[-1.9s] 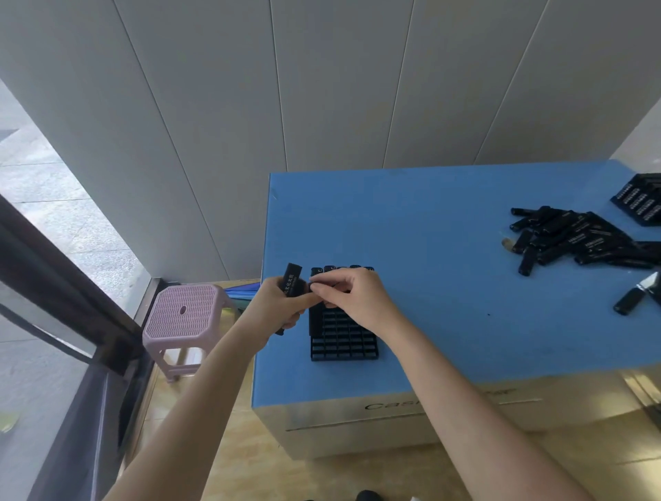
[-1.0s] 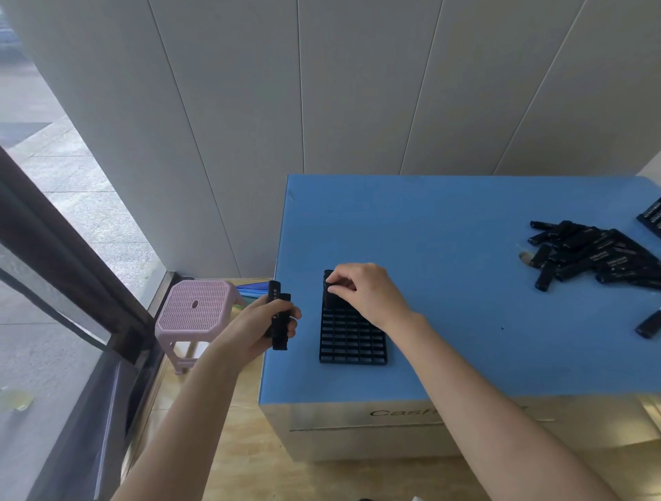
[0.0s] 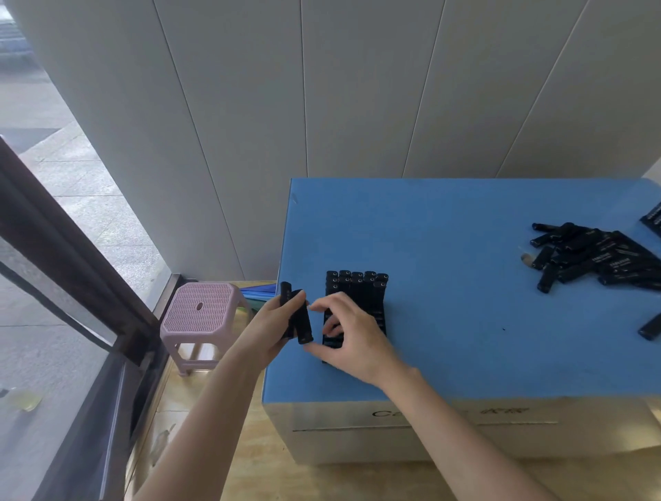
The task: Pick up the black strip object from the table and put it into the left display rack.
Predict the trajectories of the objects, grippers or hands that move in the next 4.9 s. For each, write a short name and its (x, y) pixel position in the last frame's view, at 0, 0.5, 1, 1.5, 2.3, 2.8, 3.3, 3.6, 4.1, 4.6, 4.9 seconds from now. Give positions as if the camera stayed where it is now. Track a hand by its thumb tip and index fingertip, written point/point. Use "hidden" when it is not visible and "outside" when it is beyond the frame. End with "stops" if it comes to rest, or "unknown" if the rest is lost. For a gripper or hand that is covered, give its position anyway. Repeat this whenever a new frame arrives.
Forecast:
black lighter: (302, 318) (351, 301) (347, 297) (344, 300) (343, 298) (343, 298) (343, 298) hidden hidden hidden hidden
black lighter: (286, 303) (285, 309) (283, 313) (293, 315) (333, 323) (362, 296) (356, 298) hidden hidden hidden hidden
left hand: (305, 292)/(311, 302) (303, 297)/(312, 301) (292, 297)/(286, 306) (301, 296)/(304, 305) (321, 303)/(323, 303) (305, 302)/(306, 304) (305, 303)/(304, 303) (331, 302)/(332, 304) (521, 339)/(513, 339) outside outside
right hand: (304, 343)/(309, 309) (360, 302)/(361, 292) (350, 290)/(347, 279) (344, 288)/(339, 285) (346, 315)/(349, 325) (360, 293)/(359, 282) (361, 298)/(354, 287) (392, 310)/(384, 296) (579, 375)/(565, 367) outside outside

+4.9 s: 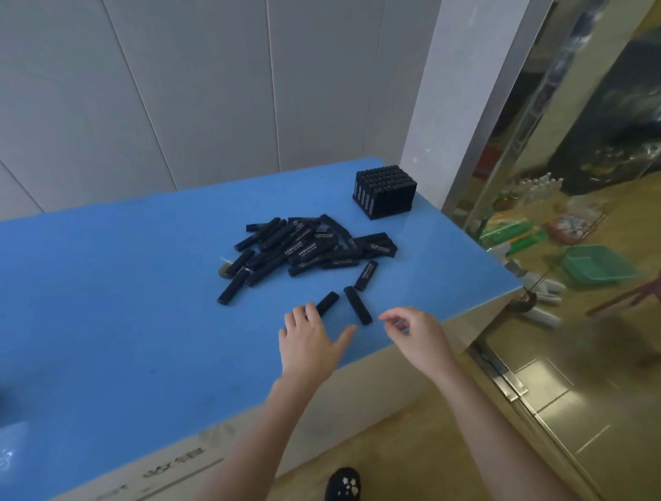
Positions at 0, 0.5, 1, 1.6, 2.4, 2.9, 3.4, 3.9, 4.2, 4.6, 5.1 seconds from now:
black lighter: (378, 249) (378, 249) (376, 251) (351, 260) outside outside outside outside outside outside hidden
black lighter: hidden hidden hidden (355, 249) outside outside outside outside outside outside outside
black lighter: (357, 305) (355, 288) (343, 277) (306, 299) outside outside outside outside outside outside outside
black lighter: (325, 305) (349, 285) (336, 275) (306, 313) outside outside outside outside outside outside outside
left hand: (351, 322)/(310, 297) (359, 303)/(337, 292) (335, 281)/(330, 277) (311, 284)/(319, 299) outside outside outside outside outside outside outside
right hand: (386, 322)/(378, 320) (392, 256)/(385, 241) (384, 249)/(384, 244) (345, 258)/(342, 260) outside outside outside outside outside outside outside

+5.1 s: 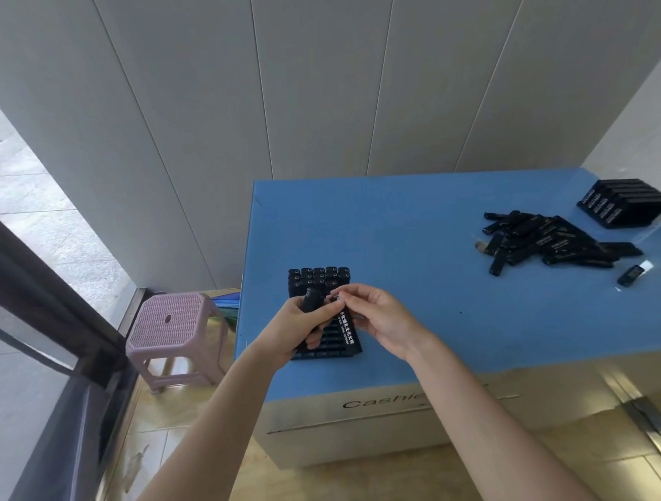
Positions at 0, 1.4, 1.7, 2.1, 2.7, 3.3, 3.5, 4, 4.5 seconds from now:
black lighter: (345, 324) (343, 293) hidden hidden hidden hidden hidden hidden hidden
black lighter: (315, 301) (277, 323) (285, 318) (283, 309) (289, 308) (294, 299) stops
black lighter: (308, 308) (263, 321) (271, 318) (268, 306) (253, 319) (237, 329) (237, 328) (242, 324) (242, 324)
left hand: (343, 303)/(328, 317) (280, 302)/(282, 304) (295, 296)/(304, 303) (288, 286)/(290, 305) (285, 316)/(289, 306) (249, 309)/(243, 317) (249, 308)/(246, 316) (254, 300)/(252, 312) (252, 299)/(250, 309)
right hand: (338, 294)/(330, 294) (340, 282)/(343, 279) (307, 290)/(299, 300) (283, 319)/(283, 314) (308, 302)/(307, 296) (299, 293)/(297, 286) (295, 292)/(293, 286) stops

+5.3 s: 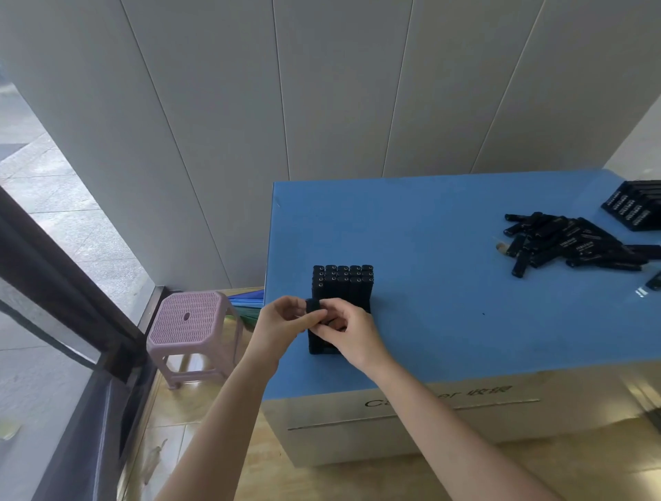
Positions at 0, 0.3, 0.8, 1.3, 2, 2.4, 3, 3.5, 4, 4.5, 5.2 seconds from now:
black lighter: (314, 311) (336, 308) (333, 297) (330, 297) hidden hidden hidden hidden hidden hidden hidden
black lighter: hidden hidden hidden hidden (650, 249) (650, 249) (650, 249) (650, 249) outside outside outside
black lighter: hidden hidden hidden hidden (653, 255) (653, 255) (653, 255) (653, 255) outside outside outside
left hand: (322, 310)/(311, 311) (302, 303)/(296, 309) (279, 306)/(275, 309) (283, 307)/(278, 307) (510, 322)/(505, 325) (648, 353)/(634, 350) outside/(659, 270) (634, 251)/(626, 247) (619, 290)/(618, 266) (626, 268)/(629, 254) (647, 258)/(654, 271)
right hand: (310, 322)/(310, 309) (335, 298)/(338, 291) (334, 291)/(338, 285) (328, 290)/(327, 280) (572, 338)/(558, 336) outside outside (660, 258)/(643, 235) outside outside outside

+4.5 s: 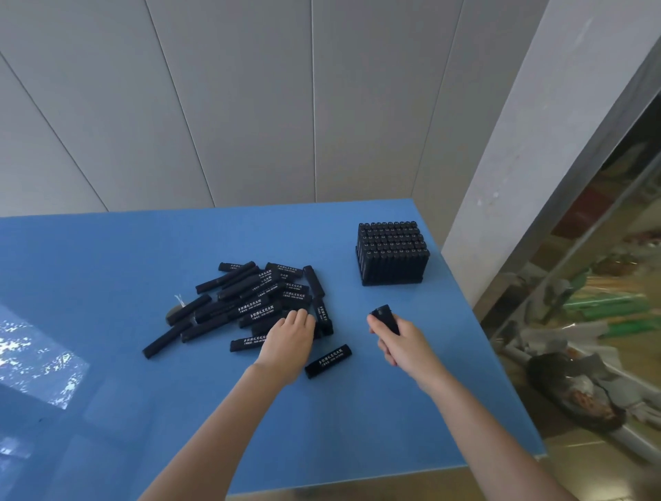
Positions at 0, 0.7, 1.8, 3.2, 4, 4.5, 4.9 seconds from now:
black lighter: (386, 318) (283, 357) outside outside outside hidden hidden
black lighter: (379, 321) (289, 340) outside outside outside outside outside
black lighter: hidden (193, 365) outside outside outside outside outside
black lighter: hidden (187, 391) outside outside outside outside outside
left hand: (300, 344)/(307, 325) (214, 356)/(203, 380) outside outside outside outside outside
right hand: (369, 316)/(372, 333) (271, 340)/(278, 351) outside outside outside outside outside

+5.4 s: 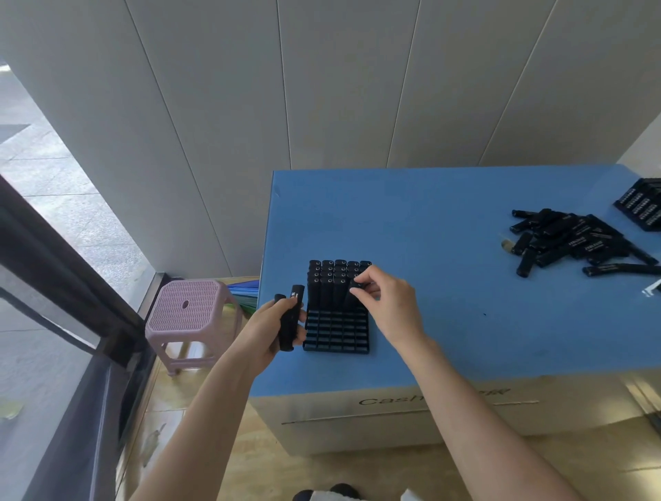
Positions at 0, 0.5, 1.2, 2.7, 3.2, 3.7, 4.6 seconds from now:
black lighter: (294, 311) (301, 309) (318, 300) (359, 295) hidden hidden hidden
black lighter: (284, 323) (288, 324) (286, 320) (290, 312) (317, 297) stops
left hand: (298, 298)/(304, 305) (303, 293)/(312, 301) (316, 294)/(308, 304) (300, 279)/(314, 283) (290, 292)/(299, 297) (276, 299)/(276, 301) (275, 303)/(274, 304)
right hand: (353, 288)/(357, 284) (353, 288)/(358, 285) (331, 296)/(312, 310) (355, 285)/(349, 277) (328, 294)/(330, 291) (316, 291)/(318, 278) (312, 294)/(312, 286)

